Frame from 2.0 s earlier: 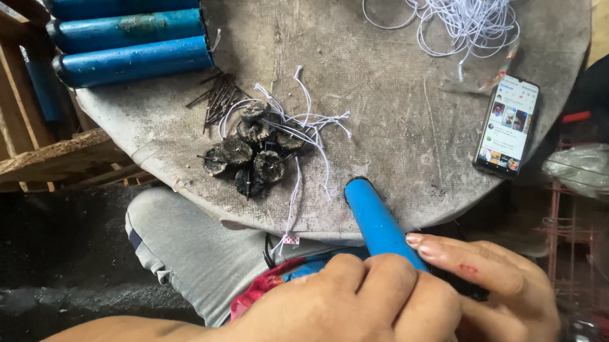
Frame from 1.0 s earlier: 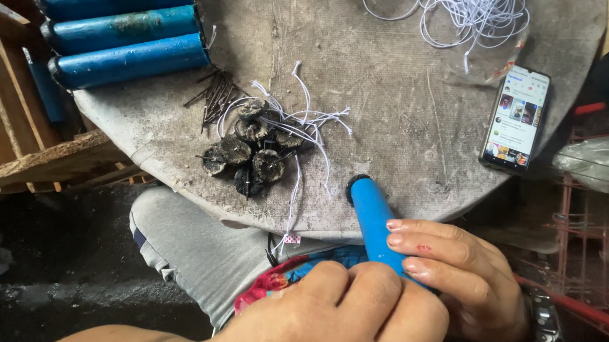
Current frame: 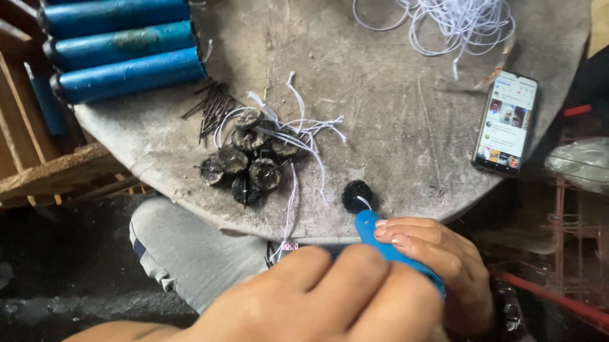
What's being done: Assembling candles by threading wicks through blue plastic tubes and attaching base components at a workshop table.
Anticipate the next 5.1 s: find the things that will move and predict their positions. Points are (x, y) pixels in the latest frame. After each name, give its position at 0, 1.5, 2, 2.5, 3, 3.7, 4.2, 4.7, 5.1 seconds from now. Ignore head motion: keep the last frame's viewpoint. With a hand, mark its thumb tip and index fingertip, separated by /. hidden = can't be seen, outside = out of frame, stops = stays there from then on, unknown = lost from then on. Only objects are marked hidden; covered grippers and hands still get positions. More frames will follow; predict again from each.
blue plastic tube: (395, 249) (386, 223) (370, 233) (358, 239) (360, 241) (375, 225) (373, 238) (368, 229) (374, 231)
thin rusty nail: hidden (392, 240) (368, 248) hidden hidden hidden hidden hidden hidden
left hand: (432, 296)/(391, 288) (373, 183)/(357, 204) (355, 245)/(336, 269) (345, 271)/(338, 256) (342, 292)/(330, 284) (364, 304)/(361, 298) (374, 296)/(341, 291) (402, 275)/(357, 277) (402, 276)/(367, 285)
right hand: (411, 280)/(397, 244) (365, 243)/(388, 205) (367, 257)/(365, 211) (365, 269)/(347, 217) (366, 266)/(350, 219) (380, 267)/(387, 255) (392, 303)/(398, 273) (390, 292)/(383, 254) (401, 272)/(392, 282)

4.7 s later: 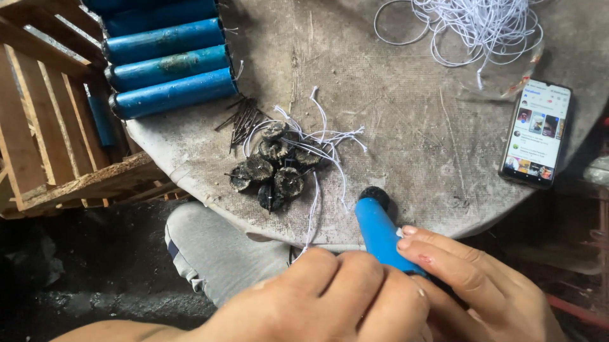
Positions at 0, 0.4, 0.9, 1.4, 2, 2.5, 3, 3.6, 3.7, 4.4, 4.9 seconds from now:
blue plastic tube: (386, 241) (392, 243) (396, 243) (399, 238) (399, 249) (395, 251) (401, 258) (396, 266) stops
left hand: (415, 285)/(374, 286) (417, 287)/(384, 294) (428, 280)/(392, 282) (412, 261)/(392, 292) (429, 290)/(410, 308) (412, 287)/(405, 304) (397, 322)/(418, 315) (379, 311)/(384, 322) (377, 317)/(386, 322) (362, 317)/(381, 318) (363, 313)/(377, 320)
right hand: (409, 304)/(402, 266) (418, 284)/(411, 294) (431, 282)/(408, 263) (426, 270)/(421, 251) (431, 294)/(453, 278) (453, 315)/(448, 294) (456, 325)/(435, 280) outside/(440, 302) (439, 341)/(440, 303) outside/(442, 308) (464, 337)/(438, 292)

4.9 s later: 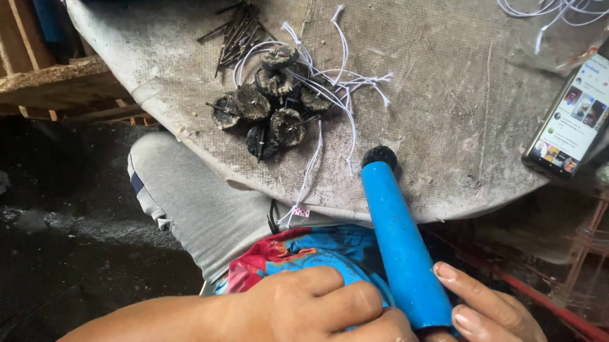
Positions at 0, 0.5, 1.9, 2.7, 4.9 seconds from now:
blue plastic tube: (403, 249) (392, 220) hidden (439, 246) hidden
left hand: (387, 319)/(397, 324) (432, 307)/(411, 298) (478, 251)/(438, 245) (434, 169)/(401, 187) (171, 15)/(180, 18)
right hand: (465, 333)/(446, 282) (457, 294)/(499, 288) (430, 244)/(461, 270) (421, 272)/(462, 300) unknown

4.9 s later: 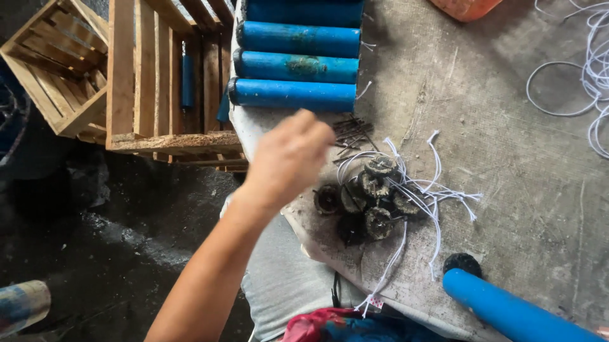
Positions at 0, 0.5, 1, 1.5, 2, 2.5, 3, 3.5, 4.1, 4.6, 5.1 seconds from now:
blue plastic tube: hidden hidden outside outside outside outside outside outside (564, 340) outside outside
left hand: (319, 140)/(324, 142) (310, 156)/(304, 157) (334, 253)/(336, 244) outside outside outside outside outside outside outside outside

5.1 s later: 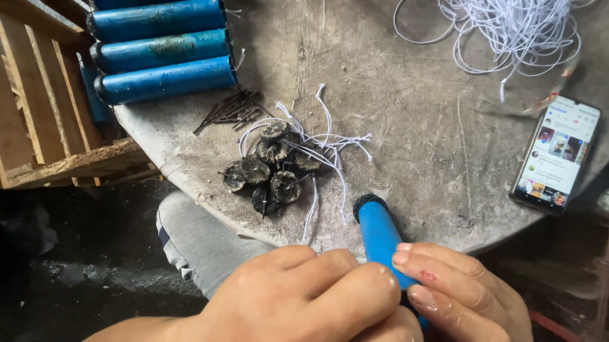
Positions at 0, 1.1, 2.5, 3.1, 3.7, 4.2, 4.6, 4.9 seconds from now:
blue plastic tube: (385, 247) (372, 237) (379, 257) (394, 255) (377, 260) (358, 253) (358, 247) (356, 247)
thin rusty nail: hidden hidden hidden (395, 297) (406, 316) hidden hidden hidden
left hand: (394, 290)/(377, 319) (392, 296)/(383, 293) (375, 302)/(343, 305) (372, 331)/(361, 325) (372, 326)/(334, 330) (339, 276)/(348, 314) (342, 280)/(345, 297) (349, 279)/(358, 293)
right hand: (415, 321)/(418, 287) (418, 305)/(415, 286) (428, 307)/(417, 289) (440, 270)/(421, 241) (422, 322)/(435, 286) (401, 325)/(406, 295) (411, 323)/(399, 287) (404, 323)/(399, 283)

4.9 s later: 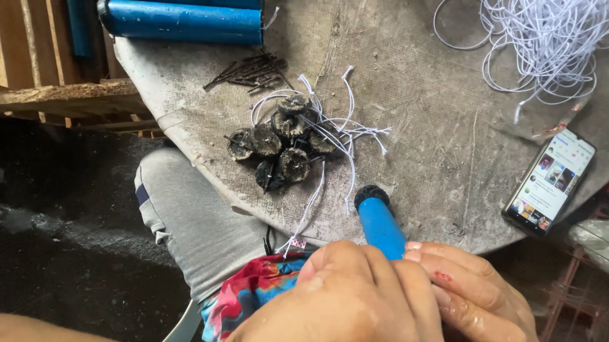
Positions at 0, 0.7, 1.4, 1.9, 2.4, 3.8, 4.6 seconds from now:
blue plastic tube: (385, 239) (391, 249) (391, 247) (389, 257) (399, 249) (436, 230) (353, 222)
thin rusty nail: hidden hidden hidden (418, 292) (419, 280) hidden hidden
left hand: (382, 272)/(386, 287) (376, 273)/(374, 294) (400, 304)/(377, 308) (398, 309)/(377, 319) (395, 302)/(377, 329) (444, 295)/(435, 292) (462, 332)/(451, 336)
right hand: (428, 322)/(429, 283) (438, 321)/(437, 290) (423, 305)/(437, 287) (403, 299)/(429, 268) (412, 312)/(446, 248) (465, 284)/(483, 232) (494, 284)/(481, 234)

